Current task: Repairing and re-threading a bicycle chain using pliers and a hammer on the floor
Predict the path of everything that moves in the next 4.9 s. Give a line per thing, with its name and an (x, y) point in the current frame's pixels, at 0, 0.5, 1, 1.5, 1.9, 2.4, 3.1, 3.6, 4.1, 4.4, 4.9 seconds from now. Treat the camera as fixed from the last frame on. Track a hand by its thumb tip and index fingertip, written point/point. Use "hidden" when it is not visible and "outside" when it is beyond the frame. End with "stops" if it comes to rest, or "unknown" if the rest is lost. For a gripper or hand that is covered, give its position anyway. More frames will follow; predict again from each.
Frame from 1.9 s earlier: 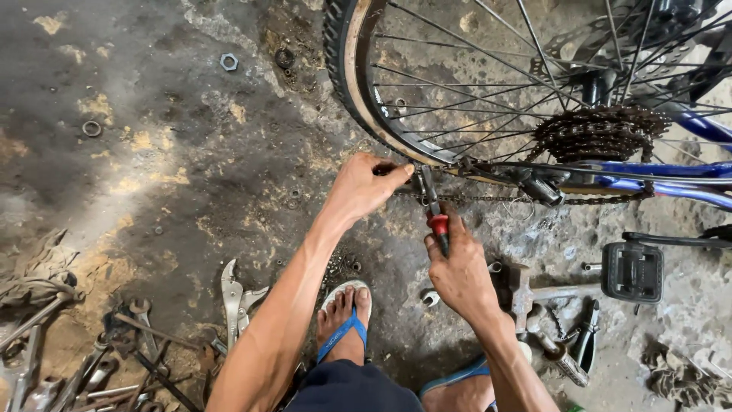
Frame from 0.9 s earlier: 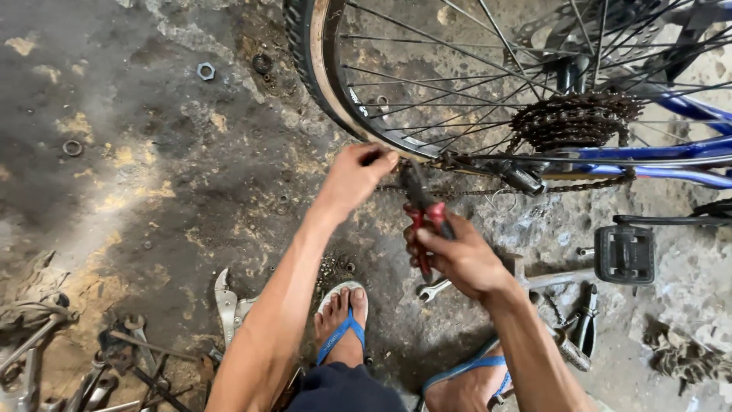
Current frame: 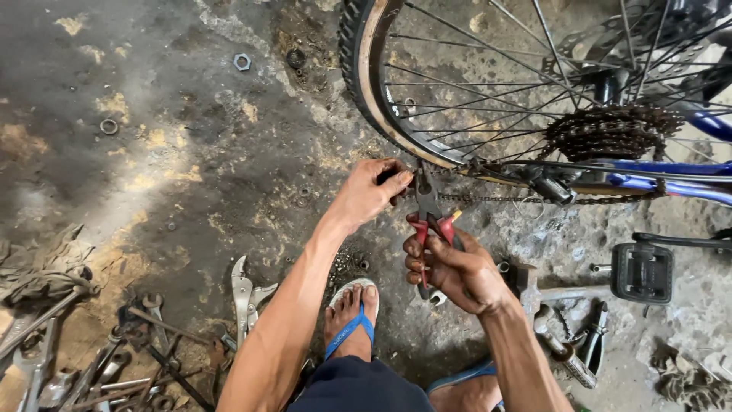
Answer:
red-handled pliers: (430, 221) (423, 209) (404, 283) (381, 289) stops
rusty bicycle chain: (475, 198) (482, 202) (462, 201) (507, 221) (617, 206) (524, 250) (514, 226) (520, 220) (508, 216) (544, 221) (642, 239)
left hand: (407, 177)/(407, 187) (403, 179)/(390, 191) (401, 183)/(397, 189) (409, 155)/(406, 166) (454, 117)/(453, 118) (431, 169)/(434, 162) (450, 176)/(446, 167) (460, 173)/(460, 160) (469, 178)/(463, 158) (472, 175)/(479, 159) (636, 158)/(671, 160)
right hand: (428, 240)/(418, 230) (431, 244)/(436, 200) (419, 293)/(434, 266) (639, 236)/(622, 231) outside outside (574, 187)/(554, 179) (597, 190)/(594, 186) (600, 189)/(609, 184) (606, 206)/(612, 198) outside

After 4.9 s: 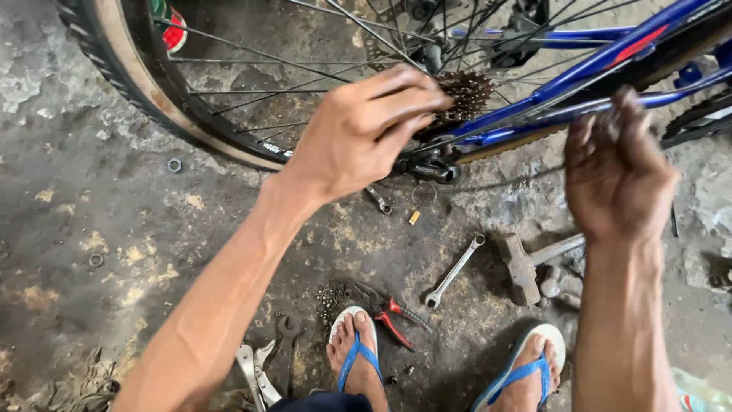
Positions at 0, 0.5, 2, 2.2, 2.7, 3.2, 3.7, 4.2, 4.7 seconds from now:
rusty bicycle chain: (503, 183) (501, 174) (501, 178) (495, 214) (468, 236) (398, 210) (386, 195) (380, 196) (372, 199)
left hand: (425, 117)/(448, 105) (445, 117)/(469, 70) (370, 19)/(346, 69) (424, 43)/(420, 64) (311, 173)/(319, 157) (352, 175)/(355, 167) (343, 176)/(351, 171) (342, 179)/(345, 175) (349, 182)/(349, 174)
right hand: (647, 112)/(633, 97) (615, 67)/(605, 58) (621, 148)/(609, 131) (660, 181)/(645, 164) (614, 253)/(607, 232) (447, 193)/(463, 162) (396, 187)/(397, 175) (392, 188)/(389, 178) (403, 160)/(408, 157)

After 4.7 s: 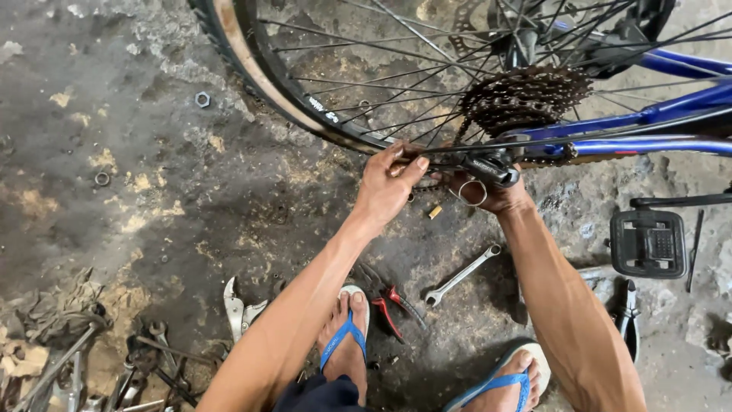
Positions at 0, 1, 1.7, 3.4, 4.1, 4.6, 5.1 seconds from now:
rusty bicycle chain: (432, 187) (501, 159) (538, 188) (507, 155) (493, 189) (496, 189) (487, 172)
left hand: (419, 164)/(419, 156) (420, 172)/(423, 165) (438, 182)/(436, 167) (448, 183)/(442, 182) (425, 194)/(420, 175) (452, 193)/(447, 181) (447, 188)/(447, 178)
right hand: (471, 154)/(477, 152) (456, 165)/(447, 175) (449, 196)/(445, 188) (479, 177)/(470, 177) (539, 181)/(532, 174) (530, 180)/(512, 183) (503, 167)/(495, 161)

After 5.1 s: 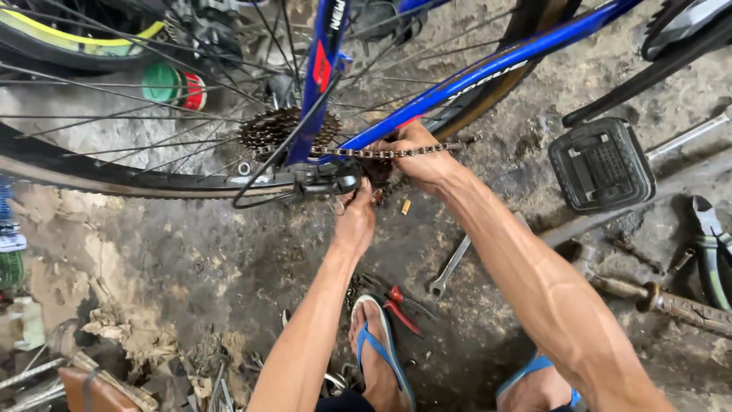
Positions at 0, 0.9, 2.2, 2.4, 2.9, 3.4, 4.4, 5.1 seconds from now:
rusty bicycle chain: (383, 153) (397, 133) (411, 215) (408, 204) (436, 202) (485, 223) (388, 60) (399, 176)
left hand: (369, 180)/(366, 172) (345, 190)/(350, 187) (310, 195)/(317, 186) (307, 192)/(314, 188) (312, 192)/(315, 183) (403, 275)/(403, 268) (261, 125)/(248, 116) (185, 103)/(175, 104)
right hand: (368, 149)/(365, 146) (400, 143)/(396, 126) (507, 206)/(491, 191) (504, 203)/(483, 191) (548, 186)/(575, 158) (536, 207)/(531, 188) outside (450, 48)/(429, 24)

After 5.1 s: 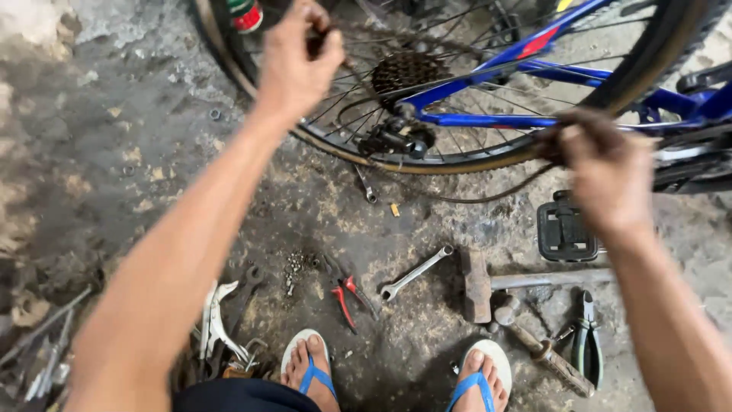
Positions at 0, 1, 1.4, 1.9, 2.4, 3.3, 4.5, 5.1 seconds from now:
rusty bicycle chain: (480, 200) (477, 216) (465, 247) (466, 268) (448, 255) (414, 274) (404, 267) (414, 263)
left hand: (332, 39)/(329, 34) (460, 310)/(468, 289) (447, 312)/(446, 315) (425, 289)/(422, 294) (346, 156)/(344, 155) (348, 159)/(350, 150) (344, 167)/(343, 161) (343, 169)/(348, 172)
right hand: (571, 136)/(560, 113) (518, 291)/(511, 280) (479, 294)/(473, 282) (494, 211)/(488, 211) (489, 201)/(487, 189) (416, 161)/(414, 146) (420, 154)/(421, 131) (435, 141)/(429, 144)

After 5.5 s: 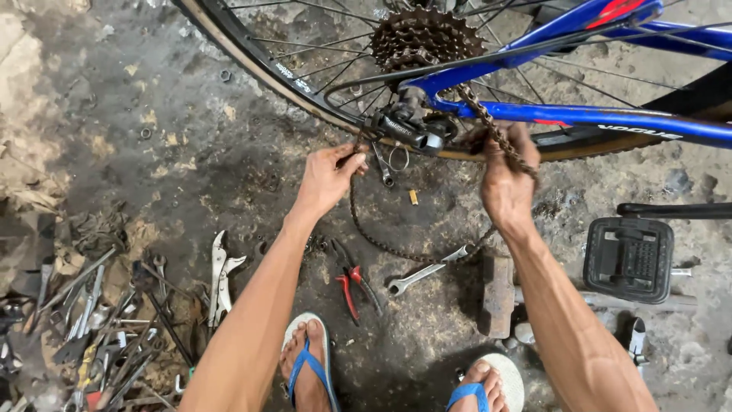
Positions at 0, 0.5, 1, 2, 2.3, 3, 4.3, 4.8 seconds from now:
rusty bicycle chain: (423, 259) (436, 242) (444, 245) (442, 254) (440, 255) (437, 250) (458, 254) (445, 250)
left hand: (361, 158)/(363, 157) (360, 147)/(356, 125) (409, 62)/(408, 39) (423, 54)/(437, 30) (414, 44)/(419, 39) (363, 84)/(368, 73) outside outside/(423, 22)
right hand: (486, 129)/(473, 130) (530, 121)/(510, 123) (510, 143)/(509, 125) (510, 130)/(504, 120) (499, 132)/(496, 123) (472, 124)/(474, 128) (477, 224)/(511, 177) (436, 190)/(435, 177)

